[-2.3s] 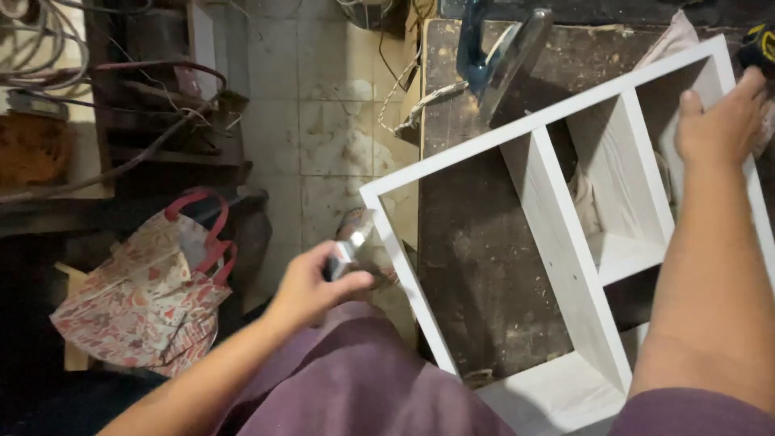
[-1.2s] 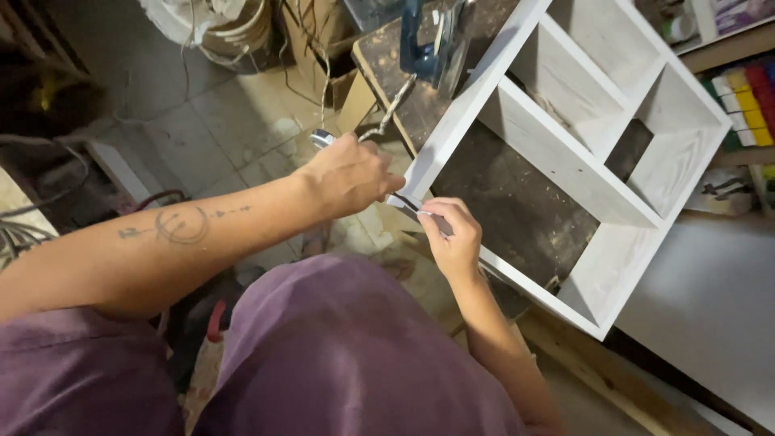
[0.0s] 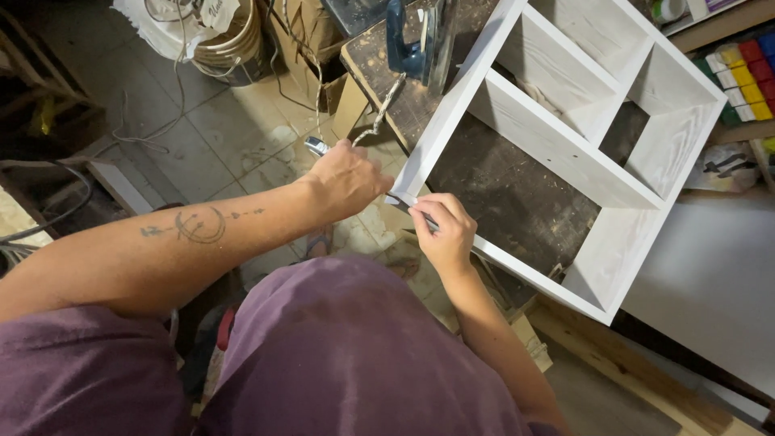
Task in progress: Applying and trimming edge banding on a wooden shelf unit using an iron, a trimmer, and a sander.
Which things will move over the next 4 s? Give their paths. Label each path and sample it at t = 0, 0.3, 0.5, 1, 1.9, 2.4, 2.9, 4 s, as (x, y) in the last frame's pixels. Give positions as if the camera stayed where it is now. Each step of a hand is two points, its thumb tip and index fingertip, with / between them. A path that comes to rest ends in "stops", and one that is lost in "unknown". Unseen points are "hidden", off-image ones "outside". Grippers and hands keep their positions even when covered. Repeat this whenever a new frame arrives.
silver utility knife: (361, 180) (361, 182) (363, 183) (330, 175) (354, 179) (355, 180) (357, 180) (359, 188)
left hand: (365, 188)/(367, 193) (366, 190)/(368, 197) (365, 190)/(367, 198) (341, 188)/(340, 193) (372, 194)/(368, 192) (365, 190)/(367, 195) (363, 191)/(368, 196) (365, 195)/(368, 202)

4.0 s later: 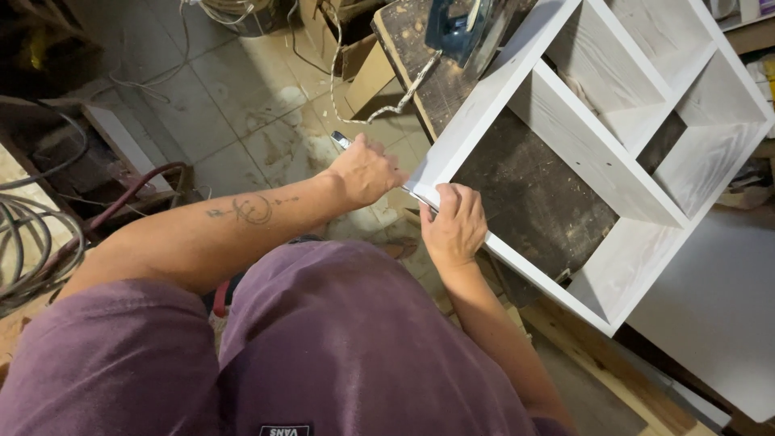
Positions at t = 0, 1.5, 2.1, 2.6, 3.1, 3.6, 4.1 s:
silver utility knife: (378, 170) (379, 170) (378, 170) (325, 175) (355, 171) (377, 163) (378, 163)
left hand: (383, 178)/(385, 185) (381, 184)/(381, 185) (378, 179)/(379, 186) (341, 183)/(336, 181) (384, 197)/(374, 186) (391, 189)/(383, 178) (392, 190)/(389, 179)
right hand: (426, 200)/(441, 189) (418, 192)/(444, 178) (421, 191)/(445, 179) (413, 194)/(443, 176) stops

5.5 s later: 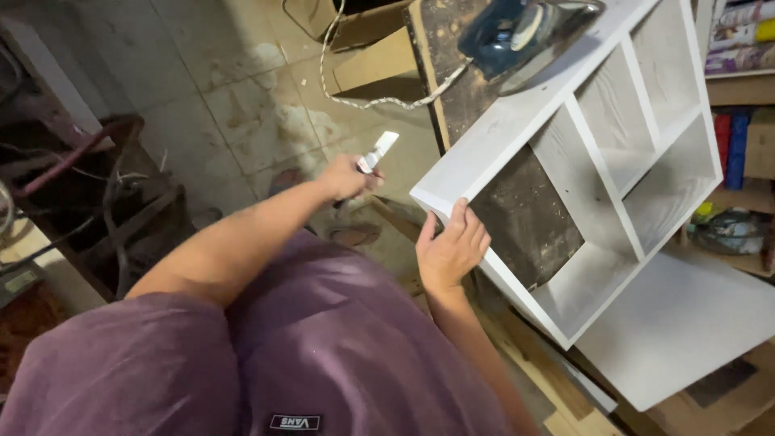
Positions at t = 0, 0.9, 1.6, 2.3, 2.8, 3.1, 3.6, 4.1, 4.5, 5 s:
silver utility knife: (366, 165) (384, 193) (397, 217) (401, 224) (367, 206) (389, 210) (396, 195) (388, 194) (388, 194) (377, 194)
white wooden shelf unit: (589, 170) (558, 134) (569, 135) (565, 128) (572, 135) (593, 152) (608, 162) (603, 165) stops
left hand: (380, 183)/(378, 177) (412, 190)/(411, 190) (406, 219)/(419, 185) (409, 225)/(427, 186) (392, 214)/(367, 202) (410, 215)/(409, 202) (423, 203)/(419, 207) (405, 204)/(414, 206) (409, 204)/(412, 206) (400, 211)/(404, 213)
right hand: (432, 211)/(465, 201) (450, 234)/(454, 216) (445, 234)/(461, 205) (439, 230)/(442, 209) (441, 230)/(447, 207) (440, 229)/(457, 206) stops

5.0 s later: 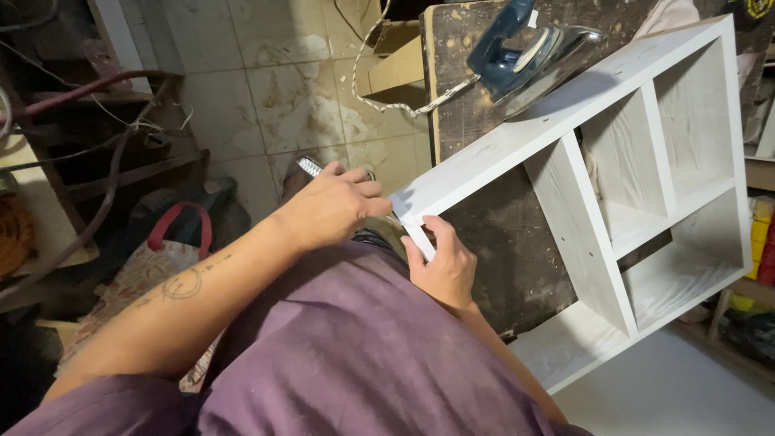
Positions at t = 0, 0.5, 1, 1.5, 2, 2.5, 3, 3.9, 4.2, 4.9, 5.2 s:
silver utility knife: (346, 191) (352, 185) (350, 188) (350, 189) (326, 193) (300, 235) (331, 234) (380, 231) (380, 233) (380, 234) (356, 232)
white wooden shelf unit: (587, 216) (588, 217) (588, 216) (590, 217) (584, 214) (578, 212) (603, 221) (603, 217) stops
left hand: (367, 214)/(368, 217) (371, 205)/(376, 210) (368, 211)/(371, 213) (369, 208)/(372, 211) (357, 220)/(358, 210) (347, 226)/(341, 232) (372, 258)/(372, 256) (379, 255)/(375, 250) (378, 260)/(376, 256) (378, 261)/(377, 259) (337, 252)/(327, 253)
right hand: (400, 239)/(427, 217) (401, 240)/(428, 219) (402, 239)/(428, 220) (401, 240)/(428, 219) (404, 241)/(412, 228) (411, 240)/(425, 234) (396, 263)/(395, 235) (405, 256)/(404, 229) (405, 258)/(405, 232) (405, 259)/(402, 234) (407, 250)/(412, 221)

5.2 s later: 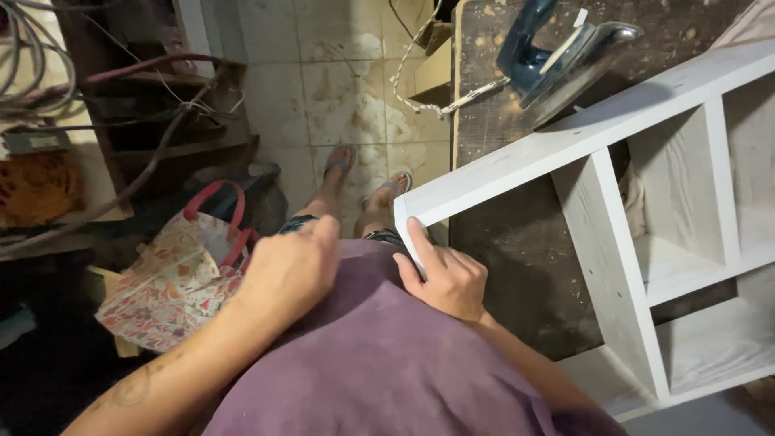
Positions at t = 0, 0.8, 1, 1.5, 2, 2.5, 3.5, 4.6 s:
silver utility knife: (356, 231) (279, 213) (278, 215) (370, 192) (368, 209) (376, 208) (387, 203) (403, 223)
white wooden shelf unit: (621, 254) (572, 209) (550, 192) (514, 170) (507, 164) (500, 166) (501, 170) (484, 171)
left hand: (332, 249)/(323, 248) (332, 219)/(320, 210) (322, 211)/(316, 212) (391, 202)/(389, 200) (408, 197)/(405, 207) (402, 208)/(409, 205) (400, 203)/(398, 208) (417, 225)/(423, 224)
right hand: (400, 257)/(408, 228) (396, 241)/(423, 215) (383, 233)/(404, 208) (396, 224)/(408, 225) (388, 218)/(403, 221) stops

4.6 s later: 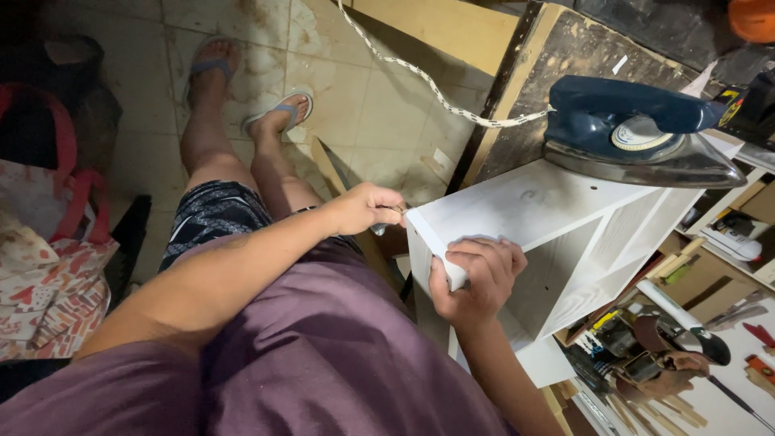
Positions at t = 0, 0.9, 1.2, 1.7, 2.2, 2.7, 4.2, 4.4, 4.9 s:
silver utility knife: (383, 214) (382, 208) (382, 208) (382, 205) (346, 165) (364, 221) (454, 229) (452, 229) (442, 212)
white wooden shelf unit: (575, 251) (576, 252) (577, 252) (575, 249) (605, 278) (624, 313) (597, 360) stops
left hand: (400, 219)/(406, 219) (406, 212)/(409, 211) (402, 218)/(405, 217) (407, 212)/(408, 210) (365, 158)/(365, 159) (405, 166)/(397, 189) (452, 259)/(446, 252) (448, 257)/(444, 251) (438, 240)/(436, 234)
right hand: (432, 256)/(447, 257) (435, 256)/(447, 257) (433, 255)/(447, 255) (430, 258)/(445, 259) (447, 265)/(452, 268) (462, 265)/(462, 272) (463, 300)/(463, 305) (460, 295)/(460, 304) (453, 283)/(453, 299)

